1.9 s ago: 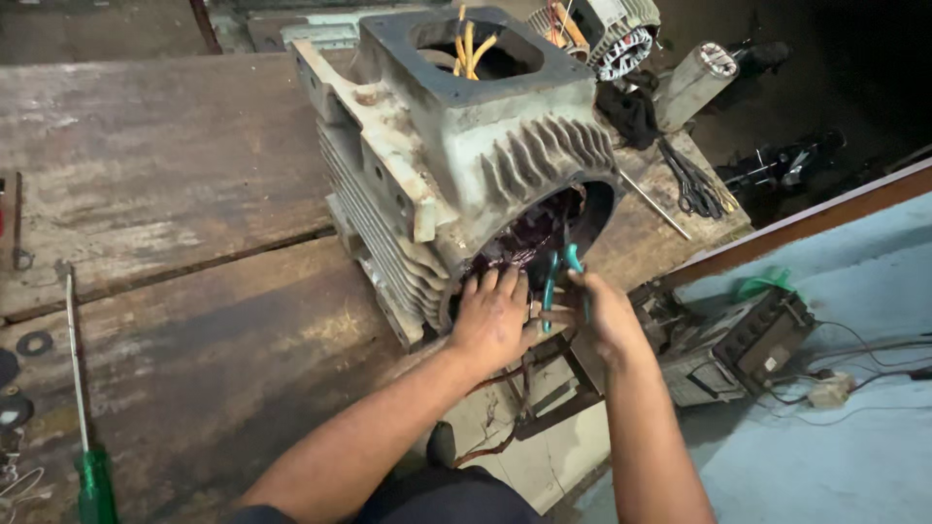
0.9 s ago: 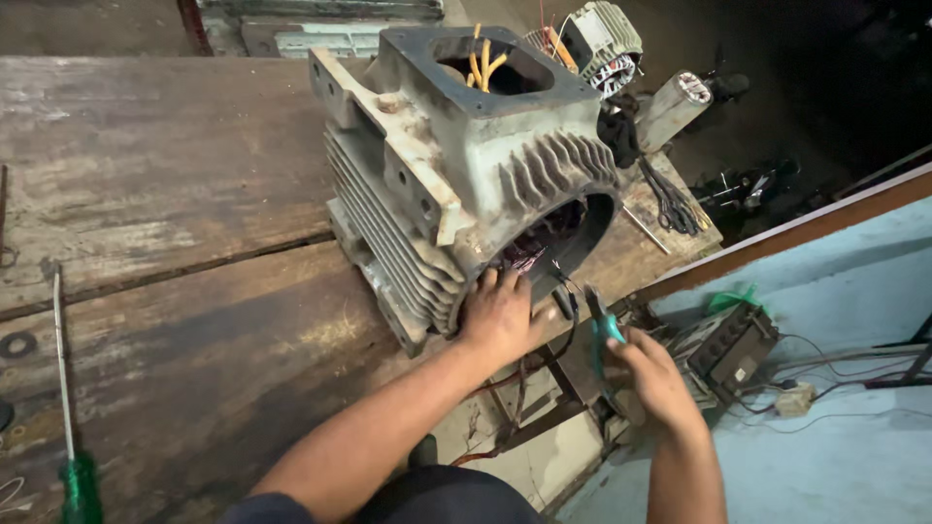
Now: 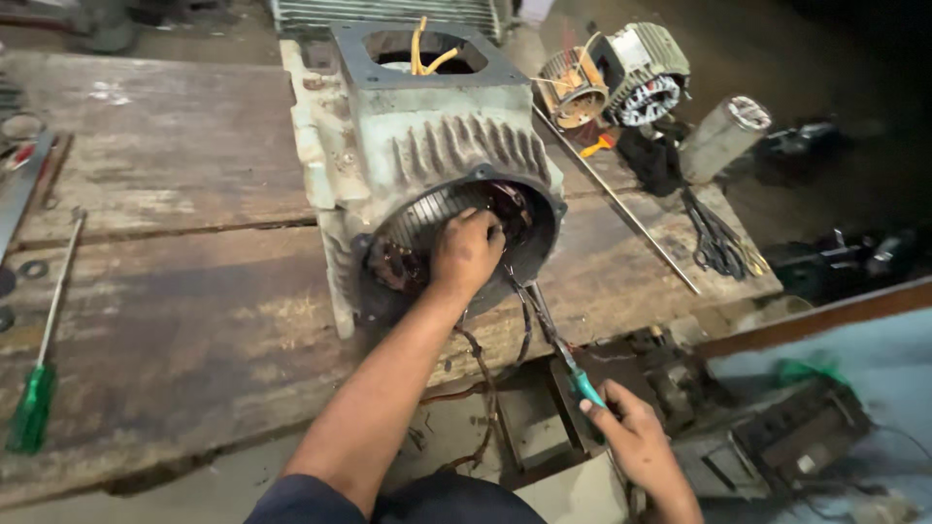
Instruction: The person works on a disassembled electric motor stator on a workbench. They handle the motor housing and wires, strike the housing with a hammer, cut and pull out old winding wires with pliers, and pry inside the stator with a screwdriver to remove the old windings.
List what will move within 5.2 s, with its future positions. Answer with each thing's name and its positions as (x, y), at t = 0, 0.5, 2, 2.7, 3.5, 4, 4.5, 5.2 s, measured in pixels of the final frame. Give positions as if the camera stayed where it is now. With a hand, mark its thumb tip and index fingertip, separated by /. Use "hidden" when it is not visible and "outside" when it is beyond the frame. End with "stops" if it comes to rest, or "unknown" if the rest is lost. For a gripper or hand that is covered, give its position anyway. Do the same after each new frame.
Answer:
teal-handled cutting pliers: (578, 378) (608, 390) (609, 358) (491, 255) (475, 249) (462, 244) (474, 298) (591, 288)
long brown lead wire with orange end: (491, 405) (491, 405) (491, 405) (491, 405) (491, 405) (491, 405) (491, 405) (468, 374)
dark twisted lead wire: (536, 313) (540, 325) (544, 319) hidden hidden hidden (524, 293) (547, 323)
left hand: (499, 232)/(495, 226) (489, 224)/(482, 220) outside outside (306, 454)/(309, 441) (304, 457)/(304, 445) (325, 444)/(330, 430) (434, 360)/(435, 354)
right hand: (588, 404)/(607, 416) (600, 404)/(611, 388) (618, 374)/(600, 361) (546, 288)/(533, 285) (542, 279)/(516, 273) (531, 275)/(506, 271) (530, 337)/(528, 336) (574, 310)/(589, 291)

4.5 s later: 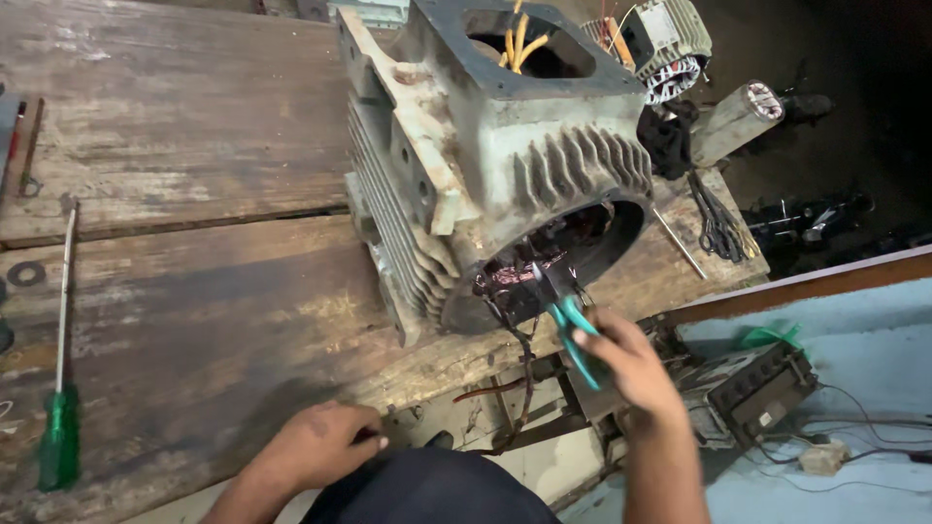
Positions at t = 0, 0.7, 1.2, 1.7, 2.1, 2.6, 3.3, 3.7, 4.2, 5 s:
teal-handled cutting pliers: (566, 314) (608, 279) (632, 246) stops
long brown lead wire with orange end: (527, 376) (499, 363) (481, 366) (471, 368) (469, 370) (430, 430) (506, 391) stops
dark twisted lead wire: (582, 294) (609, 326) stops
left hand: (380, 445)/(379, 428) (465, 348)/(462, 341) (449, 338)/(461, 351) (443, 333)/(455, 343) (438, 314)/(456, 313) (430, 331)/(438, 350) (448, 333)/(449, 282) (443, 348)/(441, 306) (438, 345)/(437, 292) (423, 329)/(412, 298)
right hand: (582, 335)/(576, 332) (589, 292)/(602, 273) (574, 287)/(576, 272) (649, 235)/(651, 219) (607, 235)/(624, 179) (535, 205)/(542, 165) (526, 207)/(534, 161) (542, 188)/(545, 158) stops

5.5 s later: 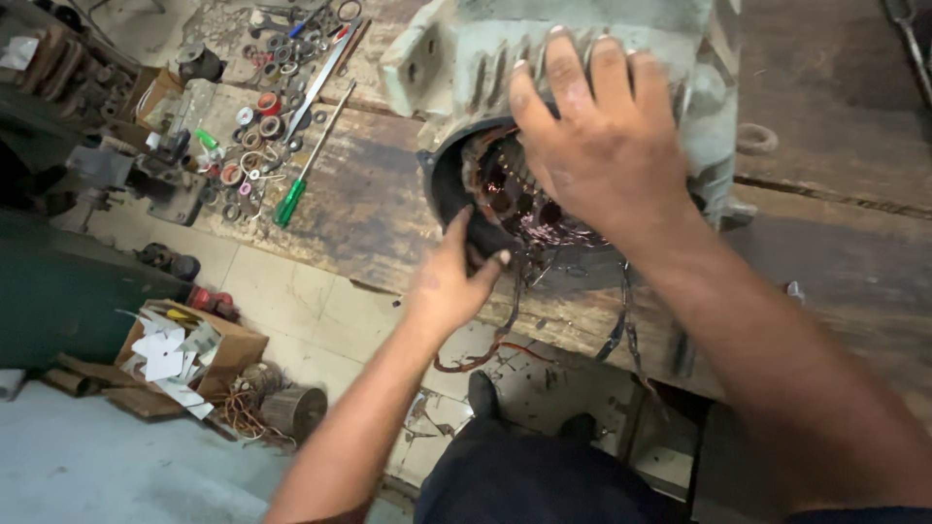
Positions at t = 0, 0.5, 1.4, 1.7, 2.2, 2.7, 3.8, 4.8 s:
long green-handled screwdriver: (316, 151) (316, 151) (316, 151) (316, 151) (316, 151) (316, 151) (316, 151) (345, 220)
left hand: (495, 263)/(463, 211) (489, 216)/(475, 204) (478, 223)/(489, 198) (475, 218)/(480, 203) (498, 199)/(490, 209) (437, 273)/(431, 274) (386, 309)/(371, 308) (351, 265)/(361, 267)
right hand: (545, 118)/(536, 73) (541, 140)/(534, 74) (542, 133)/(533, 75) (542, 120)/(533, 69) (535, 116)/(531, 68) (536, 119)/(530, 70) (537, 148)/(539, 68) (481, 347)/(495, 315)

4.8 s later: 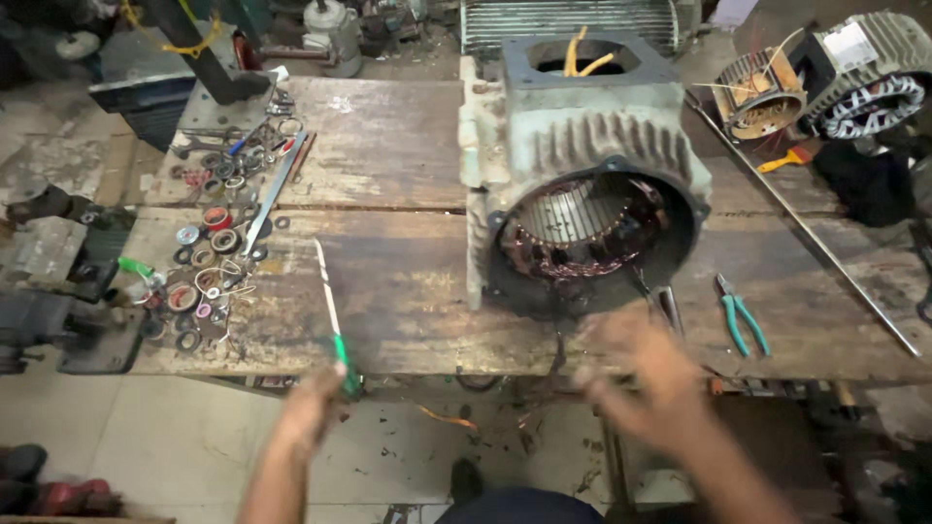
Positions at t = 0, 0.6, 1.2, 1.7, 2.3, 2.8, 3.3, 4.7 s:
long green-handled screwdriver: (333, 320) (588, 387) (649, 306) (611, 319) (620, 256) (625, 266) (610, 259) (579, 333)
left hand: (344, 366)/(345, 370) (543, 453)/(549, 412) (504, 171)/(477, 135) (485, 143)/(466, 130) (460, 149)/(455, 132) (460, 157)/(432, 119) (451, 167)/(433, 144) (463, 154)/(432, 104)
right hand: (578, 371)/(590, 335) (636, 446)/(627, 406) (727, 372)/(715, 327) (680, 387)/(665, 346) (678, 284)/(687, 262) (678, 300)/(700, 278) (680, 279)/(691, 260) (607, 403)/(617, 370)

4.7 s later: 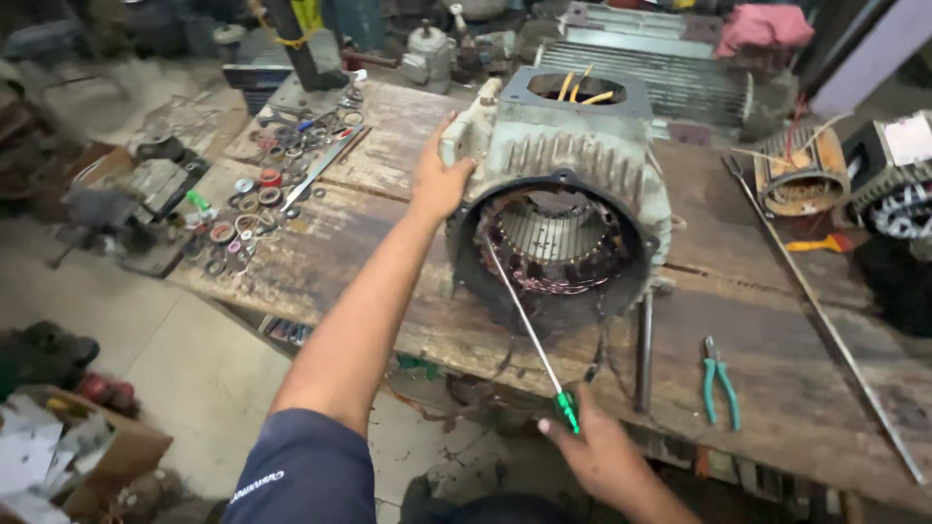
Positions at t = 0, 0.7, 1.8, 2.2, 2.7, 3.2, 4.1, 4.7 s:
long green-handled screwdriver: (539, 349) (620, 296) (626, 375) (581, 329) (571, 327) (554, 332) (555, 353) (562, 365)
left hand: (472, 161)/(453, 112) (486, 174)/(462, 119) (479, 170)/(460, 117) (485, 165)/(464, 115) (486, 165)/(464, 115) (481, 169)/(460, 118) (477, 168)/(457, 117) (485, 168)/(462, 116)
right hand: (549, 426)/(574, 401) (657, 333)/(707, 336) (666, 433)/(696, 423) (596, 395)/(623, 393) (587, 391)/(606, 395) (566, 398)/(566, 407) (583, 423)/(599, 399) (588, 435)/(608, 431)

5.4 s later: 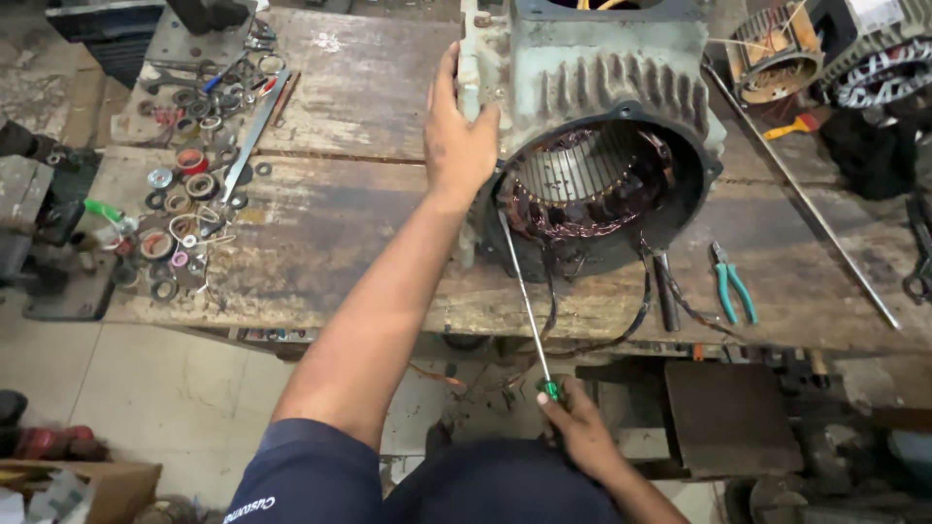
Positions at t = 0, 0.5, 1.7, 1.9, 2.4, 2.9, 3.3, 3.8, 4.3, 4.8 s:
long green-handled screwdriver: (533, 329) (497, 332) (440, 317) (422, 301) (419, 299) (440, 278) (449, 317) (433, 293) (428, 279) (438, 291)
left hand: (492, 107)/(452, 43) (484, 105)/(444, 42) (504, 108)/(473, 42) (505, 109)/(472, 47) (513, 111)/(479, 42) (507, 111)/(477, 42) (510, 110)/(478, 39) (505, 105)/(475, 36) (500, 110)/(473, 39) (496, 105)/(470, 36)
right hand: (541, 397)/(545, 397) (499, 403)/(497, 403) (422, 364)/(399, 368) (389, 338)/(370, 343) (389, 334)/(369, 337) (406, 312)/(397, 314) (440, 360)/(413, 365) (417, 327)/(387, 331) (385, 306)/(378, 310) (409, 323)/(403, 320)

